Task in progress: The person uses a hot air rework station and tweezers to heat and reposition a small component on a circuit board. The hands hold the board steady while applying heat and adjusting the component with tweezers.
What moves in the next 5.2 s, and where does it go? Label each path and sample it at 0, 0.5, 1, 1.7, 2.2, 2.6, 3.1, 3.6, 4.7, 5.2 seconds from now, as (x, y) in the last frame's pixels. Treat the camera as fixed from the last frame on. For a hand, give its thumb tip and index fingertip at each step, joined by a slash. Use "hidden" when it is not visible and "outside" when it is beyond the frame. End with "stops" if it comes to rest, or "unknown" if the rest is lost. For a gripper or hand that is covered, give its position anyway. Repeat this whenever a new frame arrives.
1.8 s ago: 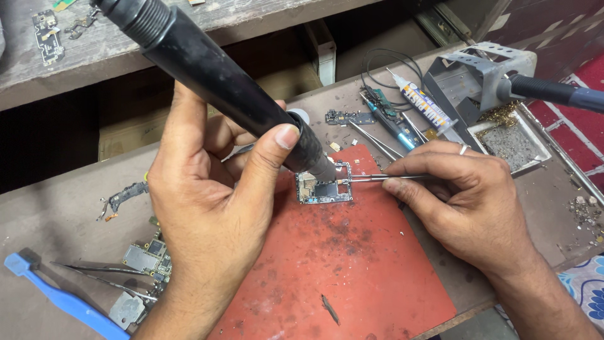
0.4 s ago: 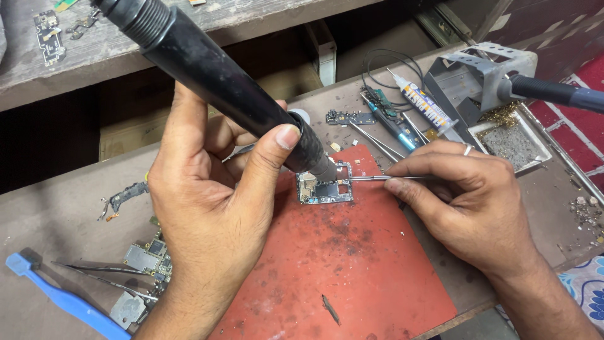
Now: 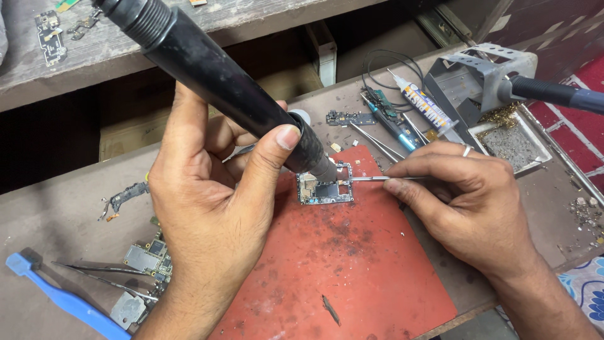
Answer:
black hot air gun handpiece: (227, 90) (228, 88) (229, 89) (225, 91) (222, 89) (226, 90) (229, 90) (242, 93) stops
left hand: (287, 129)/(206, 45) (287, 129)/(205, 47) (288, 129)/(208, 47) (285, 130)/(211, 51) (282, 128)/(211, 50) (285, 128)/(215, 50) (291, 131)/(210, 46) (300, 137)/(219, 49) stops

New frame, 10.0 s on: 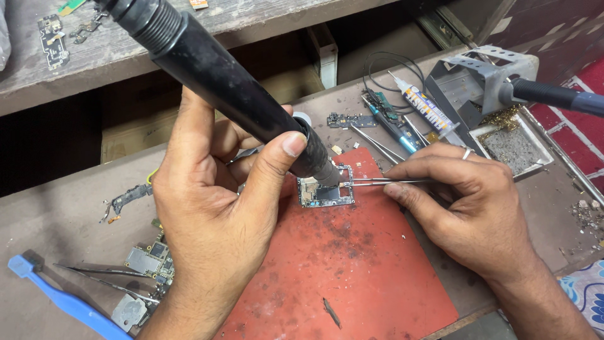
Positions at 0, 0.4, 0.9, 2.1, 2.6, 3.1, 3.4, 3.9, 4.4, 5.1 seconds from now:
black hot air gun handpiece: (235, 93) (236, 94) (233, 92) (230, 91) (233, 91) (224, 87) (226, 89) (209, 75) stops
metal tweezers: (386, 180) (385, 181) (387, 179) (403, 161) (409, 160) (401, 163) (399, 164) (395, 168) (382, 168) (375, 171)
tiny board component: (343, 185) (343, 185) (342, 183) (362, 157) stops
left hand: (294, 135)/(212, 47) (294, 135)/(212, 47) (293, 134)/(210, 47) (292, 134)/(209, 51) (290, 134)/(205, 47) (290, 131)/(205, 46) (290, 133)/(206, 49) (277, 119)/(192, 35) stops
right hand: (393, 190)/(392, 176) (394, 190)/(392, 175) (396, 187)/(394, 173) (410, 169)/(411, 152) (412, 166)/(416, 150) (408, 171)/(409, 155) (405, 173)/(408, 149) (401, 176)/(403, 161) (395, 177)/(394, 160) (384, 176)/(384, 166)

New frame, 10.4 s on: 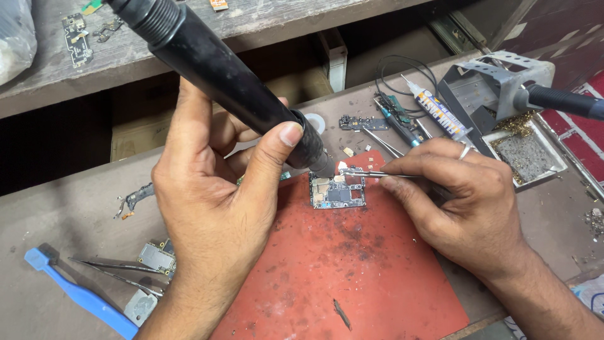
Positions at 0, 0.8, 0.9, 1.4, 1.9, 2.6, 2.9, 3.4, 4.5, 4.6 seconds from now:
black hot air gun handpiece: (233, 86) (231, 86) (231, 86) (234, 89) (225, 87) (228, 85) (220, 80) (220, 87) (227, 85) (227, 83)

